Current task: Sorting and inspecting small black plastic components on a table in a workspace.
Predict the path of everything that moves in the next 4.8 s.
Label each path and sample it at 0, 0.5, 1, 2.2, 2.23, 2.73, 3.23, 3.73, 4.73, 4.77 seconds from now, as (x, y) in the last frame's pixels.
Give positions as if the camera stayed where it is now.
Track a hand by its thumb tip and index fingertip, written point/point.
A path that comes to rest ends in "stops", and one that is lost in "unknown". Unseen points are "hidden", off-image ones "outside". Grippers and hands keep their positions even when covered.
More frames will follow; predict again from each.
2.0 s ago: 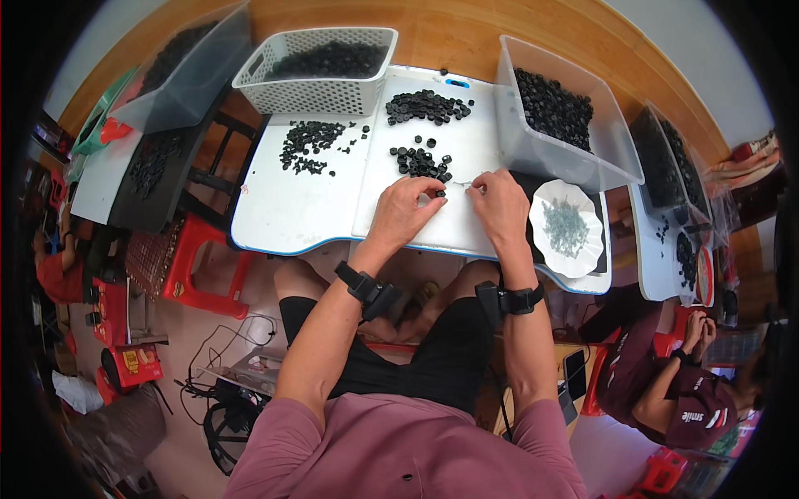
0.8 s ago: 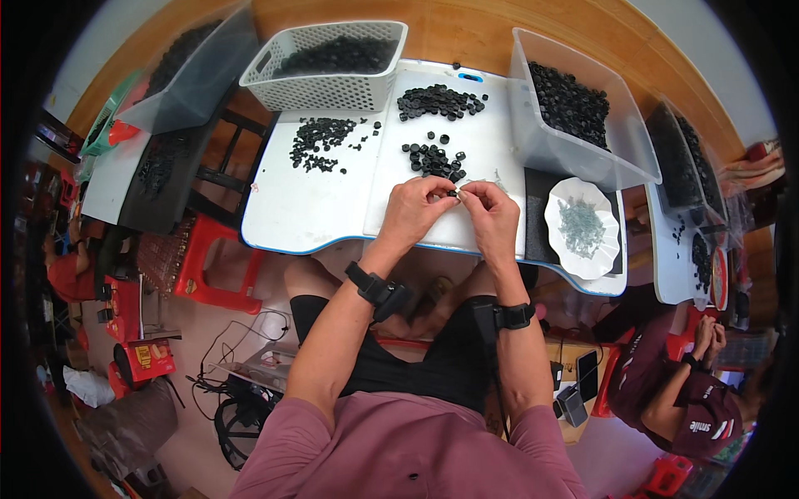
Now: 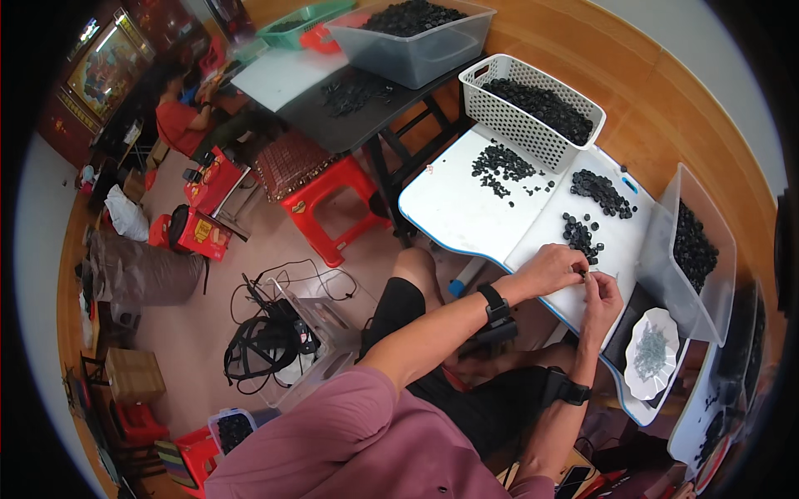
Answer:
round black plastic cap: hidden hidden hidden hidden hidden hidden (554, 228) (557, 238) (571, 275) (570, 275)
left hand: (581, 280)/(583, 270) (572, 279)/(576, 268) (577, 276)/(579, 266) (582, 280)/(587, 269) (582, 281)/(587, 269) (562, 246)/(569, 231) (554, 239)/(557, 225) (553, 245)/(556, 230) (570, 283)/(573, 270) (570, 283)/(573, 271)
right hand: (590, 275)/(589, 275) (579, 275)/(580, 278) (583, 274)/(583, 277) (591, 282)/(593, 274) (590, 282)/(592, 275) (596, 281)/(600, 274) (591, 280)/(594, 275) (590, 281)/(594, 276) (575, 282)/(580, 276) (575, 282)/(579, 276)

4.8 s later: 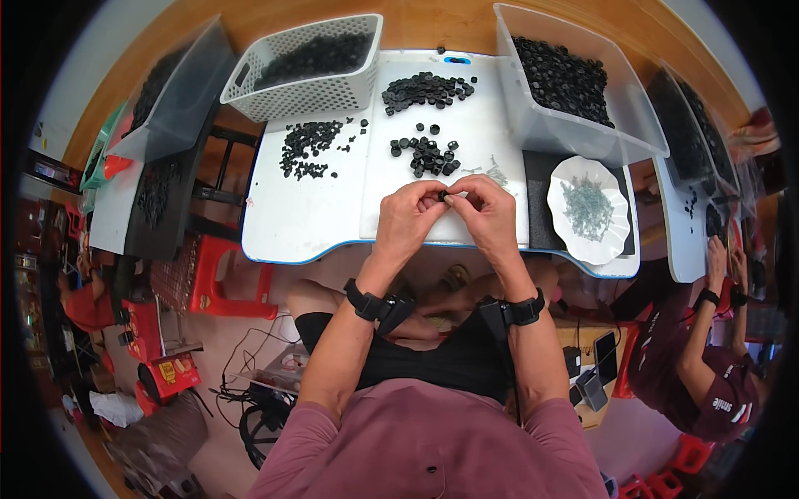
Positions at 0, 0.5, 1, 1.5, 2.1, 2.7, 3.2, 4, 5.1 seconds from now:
left hand: (448, 203)/(443, 188) (444, 202)/(442, 187) (447, 204)/(441, 188) (445, 202)/(440, 190) (445, 203)/(440, 189) (445, 201)/(440, 189) (437, 201)/(439, 185) (442, 199)/(441, 190) (353, 112)/(347, 103)
right hand: (450, 198)/(451, 189) (455, 196)/(453, 187) (456, 196)/(452, 188) (456, 196)/(452, 189) (458, 195)/(453, 188) (456, 196)/(454, 190) (451, 202)/(447, 192) (525, 206)/(518, 199) (476, 191)/(475, 187)

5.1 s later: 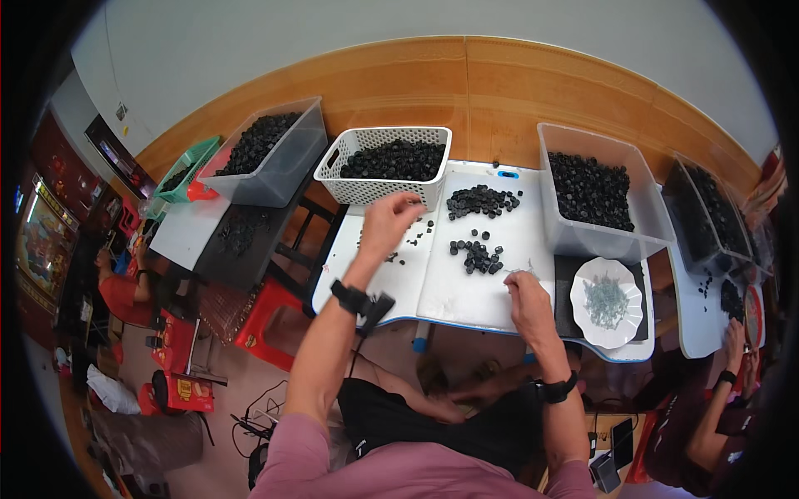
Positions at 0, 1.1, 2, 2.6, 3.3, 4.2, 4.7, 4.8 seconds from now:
small black plastic insert: hidden (475, 273) (479, 273) (485, 279) (482, 280) (485, 275) (488, 278) (497, 271)
left hand: (421, 211)/(417, 202) (476, 280)/(471, 268) (480, 280)/(479, 266) (485, 286)/(486, 272) (485, 286)/(485, 272) (486, 282)/(483, 270) stops
right hand: (512, 285)/(511, 281) (501, 279)/(499, 273) (499, 276)/(495, 271) (495, 274)/(495, 270) (488, 279)/(489, 274) (497, 273)/(497, 269) (491, 278)/(492, 270) (497, 275)/(497, 268)

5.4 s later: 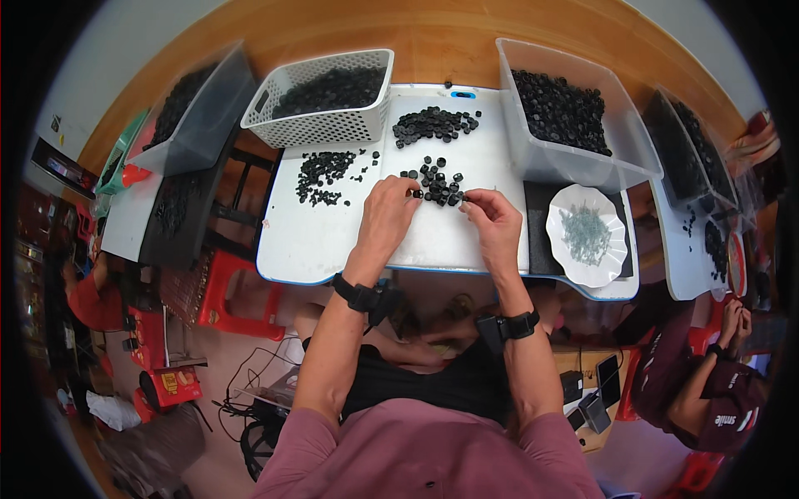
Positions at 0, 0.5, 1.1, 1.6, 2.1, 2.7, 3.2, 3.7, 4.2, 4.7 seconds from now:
round black plastic cap: (417, 193) (438, 206) (443, 214) (444, 215) (446, 214) (440, 215) hidden hidden hidden hidden
left hand: (415, 201)/(415, 188) (437, 216)/(432, 200) (442, 223)/(438, 207) (445, 224)/(441, 208) (445, 224)/(442, 208) (443, 223)/(439, 207) (440, 218)/(441, 208) (443, 219)/(442, 211) (440, 212)/(441, 205) (347, 99)/(334, 89)
right hand: (465, 205)/(465, 195) (462, 210)/(462, 201) (454, 216)/(452, 206) (455, 215)/(453, 208) (456, 216)/(454, 209) (450, 219)/(446, 212) (458, 216)/(455, 203) (467, 203)/(466, 190) (466, 206)/(466, 197) (454, 216)/(455, 208)

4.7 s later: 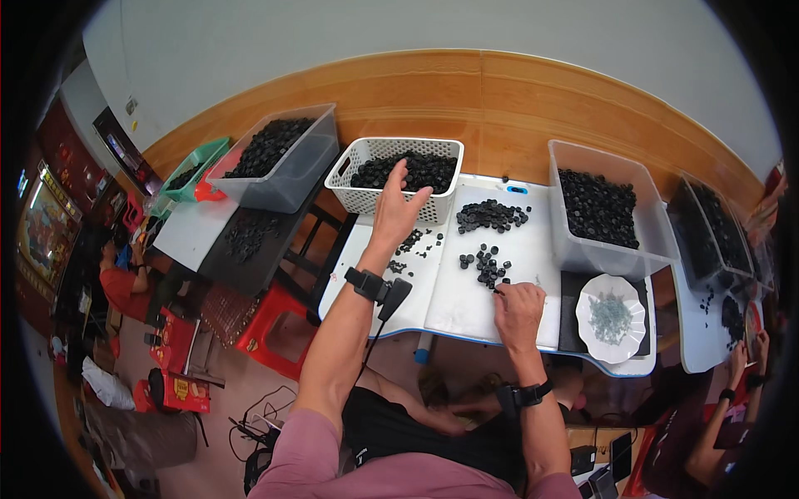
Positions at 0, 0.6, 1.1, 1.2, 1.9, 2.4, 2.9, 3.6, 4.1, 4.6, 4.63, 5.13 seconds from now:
thin translucent pin: hidden hidden hidden hidden (516, 286) (511, 289) (506, 296) stops
left hand: (425, 184)/(415, 173) (486, 294)/(488, 276) (501, 293)/(502, 285) (501, 291)/(500, 284) (497, 297)/(496, 286) (499, 294)/(499, 284) (500, 298)/(498, 294) (498, 298)/(501, 292) stops
right hand: (499, 296)/(501, 289) (533, 286)/(536, 277) (518, 288)/(519, 284) (521, 286)/(521, 282) (527, 287)/(525, 282) (517, 292)/(518, 288) (514, 297)/(514, 293) stops

